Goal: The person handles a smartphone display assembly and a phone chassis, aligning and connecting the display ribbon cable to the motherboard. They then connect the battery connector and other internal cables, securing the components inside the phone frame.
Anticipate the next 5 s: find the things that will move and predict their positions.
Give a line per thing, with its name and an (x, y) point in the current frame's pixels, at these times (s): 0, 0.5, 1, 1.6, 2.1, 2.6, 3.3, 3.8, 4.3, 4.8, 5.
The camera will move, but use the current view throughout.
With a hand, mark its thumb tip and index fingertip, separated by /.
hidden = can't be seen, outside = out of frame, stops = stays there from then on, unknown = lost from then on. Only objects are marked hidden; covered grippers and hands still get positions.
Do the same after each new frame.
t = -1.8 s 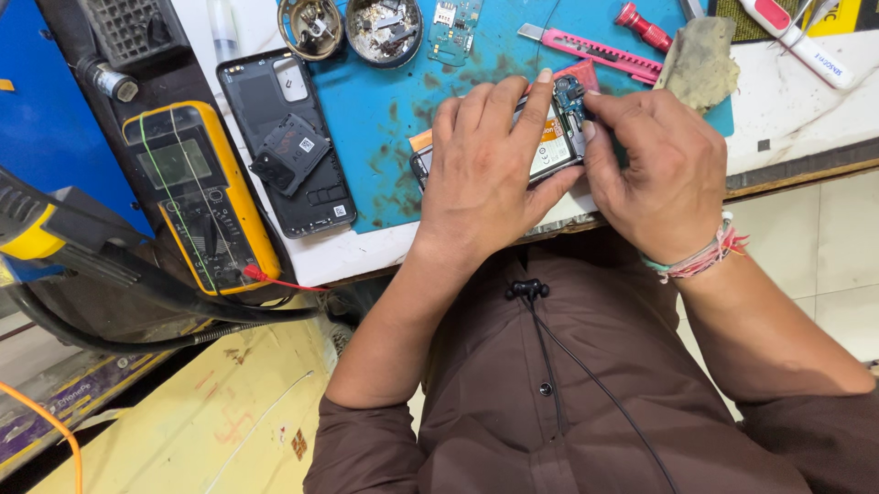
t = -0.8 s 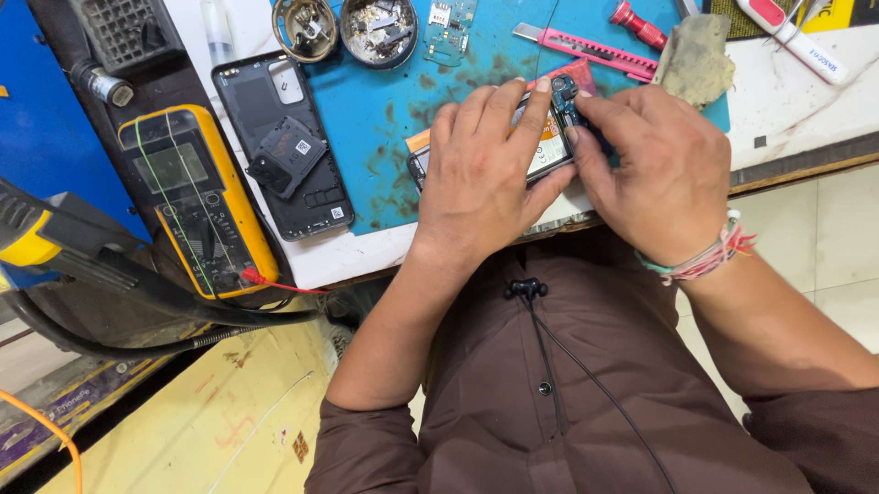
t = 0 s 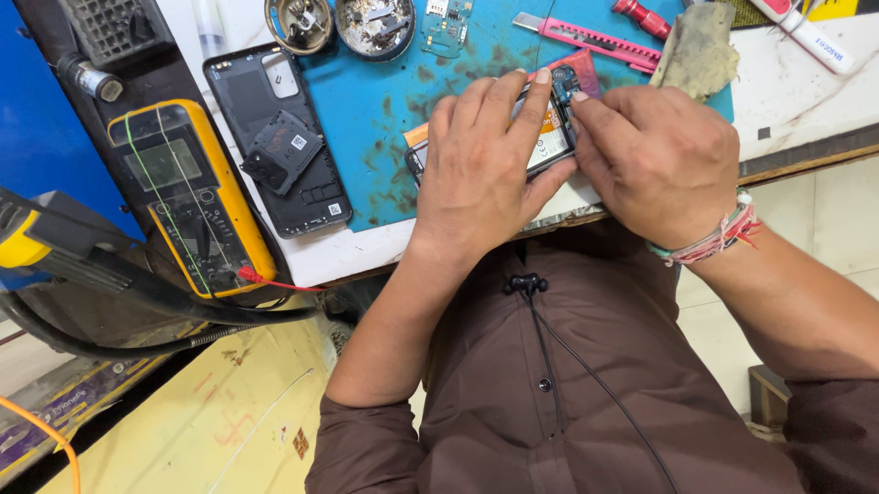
open smartphone chassis with battery and orange ribbon cable: (500, 137) (500, 137) (499, 145) (494, 110) (481, 96) (480, 95) (476, 96) stops
left hand: (568, 166)/(541, 74) (575, 166)/(541, 72) (572, 177)/(543, 74) (516, 183)/(500, 143) (544, 188)/(548, 151) (543, 186)/(545, 152) (544, 185)/(545, 151) (541, 188)/(543, 150) (540, 186)/(541, 153) (526, 197)/(534, 159) (536, 192)/(540, 152)
right hand: (580, 126)/(578, 100) (595, 147)/(578, 100) (613, 136)/(585, 106) (596, 141)/(590, 115) (585, 152)/(575, 128) (561, 113)/(576, 88) (564, 113)/(579, 97) (558, 118)/(587, 99) (586, 160)/(559, 129) (558, 182)/(577, 173) (579, 169)/(565, 136)

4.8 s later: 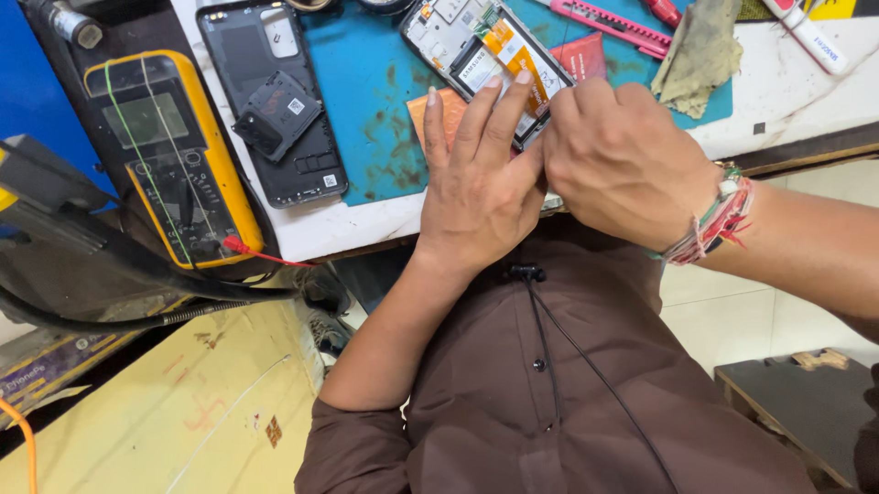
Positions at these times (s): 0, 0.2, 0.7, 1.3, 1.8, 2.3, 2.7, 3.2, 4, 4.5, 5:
open smartphone chassis with battery and orange ribbon cable: (493, 62) (489, 64) (489, 62) (487, 63) (489, 61) (487, 60) (486, 62) (478, 77) (511, 120) (523, 121) (528, 117)
left hand: (535, 174)/(546, 135) (547, 169)/(554, 127) (545, 163)/(553, 124) (544, 160)/(552, 121) (543, 162)/(551, 126) (546, 161)/(553, 118) (542, 164)/(549, 125) (528, 184)/(536, 143) (525, 220)/(540, 198) (528, 202)/(553, 178) (531, 203)/(561, 172)
right hand: (570, 159)/(590, 150) (594, 144)/(583, 110) (592, 135)/(572, 105) (595, 134)/(566, 98) (596, 138)/(571, 97) (590, 134)/(571, 80) (578, 150)/(580, 123) (575, 175)/(579, 120) (579, 184)/(577, 169) (579, 185)/(616, 146) (582, 191)/(599, 152)

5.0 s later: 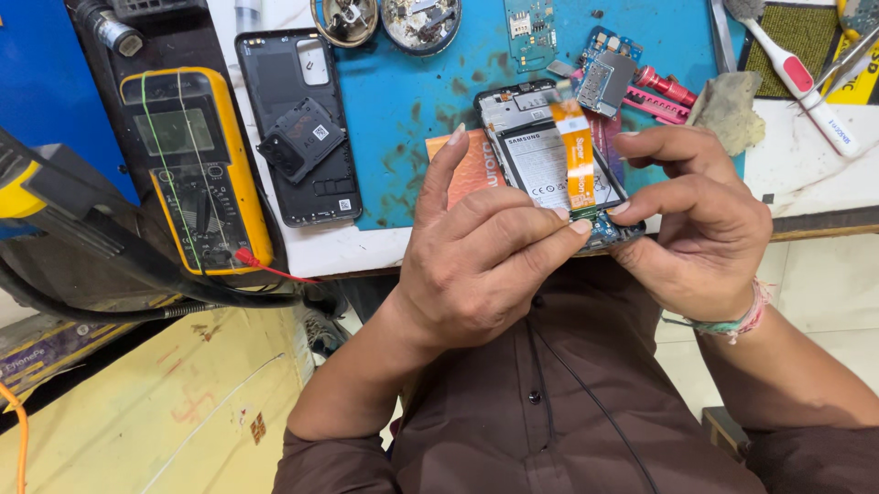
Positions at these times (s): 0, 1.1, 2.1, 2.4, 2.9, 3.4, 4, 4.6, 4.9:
open smartphone chassis with battery and orange ribbon cable: (555, 165) (542, 165) (542, 165) (540, 170) (529, 148) (523, 126) stops
left hand: (551, 251)/(584, 225) (543, 257)/(570, 234) (535, 259)/(566, 242) (536, 258)/(563, 246) (528, 246)/(549, 225) (525, 234)/(551, 207) stops
right hand: (601, 240)/(622, 205) (598, 243)/(607, 218) (596, 225)/(601, 211) (592, 231)/(592, 222) (572, 233)/(575, 214) (570, 220)/(571, 202) (576, 216)/(581, 196) (578, 214)/(584, 190) (626, 158)/(648, 122)

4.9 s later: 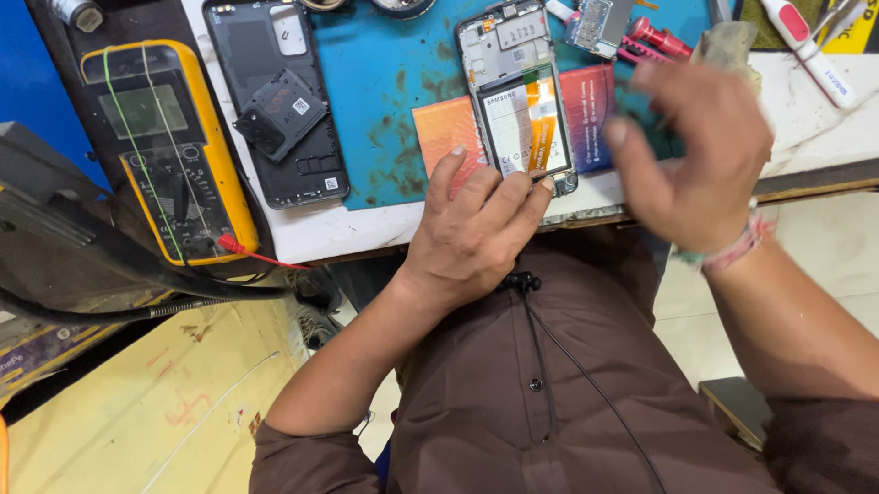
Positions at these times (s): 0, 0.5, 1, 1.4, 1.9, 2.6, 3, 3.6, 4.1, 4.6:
blue phone motherboard with metal shields: (602, 19) (594, 24) (560, 13) (513, 34) (501, 29) (496, 44) (502, 28) (505, 49) stops
right hand: (618, 133)/(639, 94) (584, 73)/(628, 21) (598, 41)/(600, 20) (565, 12)/(575, 23) (553, 0)/(556, 0) (539, 11)/(548, 9) outside (553, 13)/outside (533, 25)/(546, 4) (635, 84)/(649, 58)

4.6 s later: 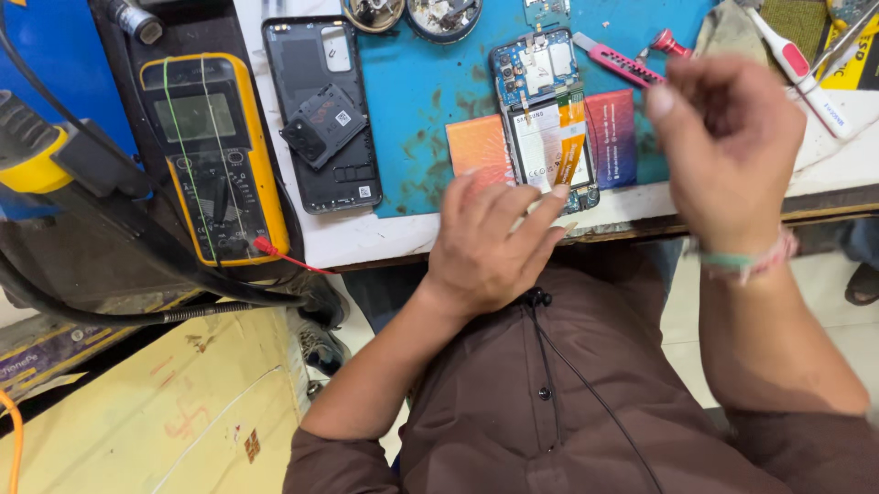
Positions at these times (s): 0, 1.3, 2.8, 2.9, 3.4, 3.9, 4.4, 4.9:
blue phone motherboard with metal shields: (533, 67) (554, 62) (542, 63) stops
left hand: (556, 228)/(556, 188) (599, 198)/(552, 78) (545, 225)/(557, 207) (546, 224)/(560, 204) (551, 226)/(561, 198) stops
right hand: (660, 102)/(673, 79) (617, 123)/(597, 105) (588, 222)/(594, 195) (587, 221)/(593, 193) (587, 222)/(593, 192) (586, 233)/(596, 191) (590, 231)/(590, 198) (589, 244)/(588, 193)

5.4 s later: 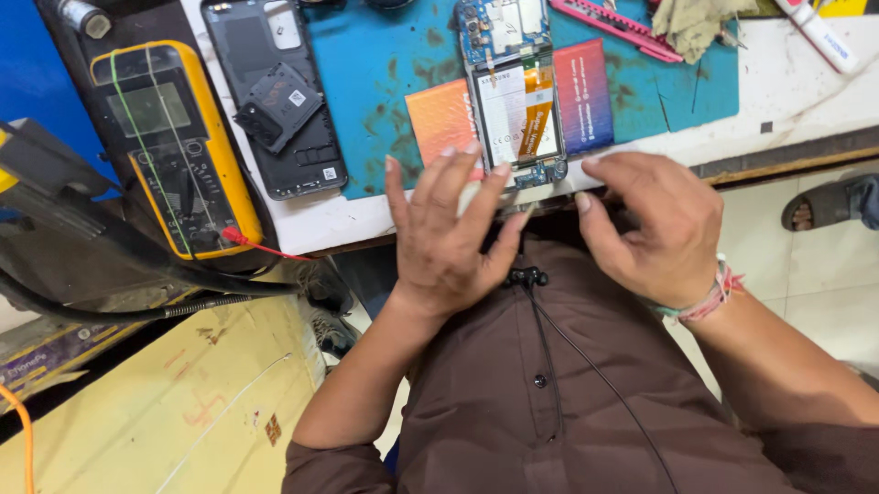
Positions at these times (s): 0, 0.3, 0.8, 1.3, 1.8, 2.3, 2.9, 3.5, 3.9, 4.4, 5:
open smartphone chassis with battery and orange ribbon cable: (511, 89) (516, 101) (527, 138) (556, 160) (530, 219) (544, 231) (548, 228) (550, 229) (547, 227) stops
blue phone motherboard with metal shields: (501, 25) (508, 33) (524, 76) (559, 94) (521, 165) (541, 187) (547, 183) (548, 184) (545, 185) (539, 177) (548, 183)
orange and purple combo display box: (510, 115) (510, 115) (510, 115) (528, 115) (523, 107) stops
left hand: (520, 215)/(504, 167) (506, 197)/(463, 139) (533, 262)/(480, 180) (562, 282)/(478, 181) (556, 240)/(555, 211) (577, 246)/(566, 195) (570, 240)/(565, 199) stops
right hand: (585, 195)/(591, 164) (556, 175)/(594, 113) (587, 212)/(601, 145) (590, 207)/(572, 170) (586, 259)/(571, 224) (570, 206)/(569, 148) (578, 201)/(568, 156) (571, 206)/(571, 150) (564, 204)/(570, 149) (579, 188)/(561, 149) (567, 201)/(569, 149)

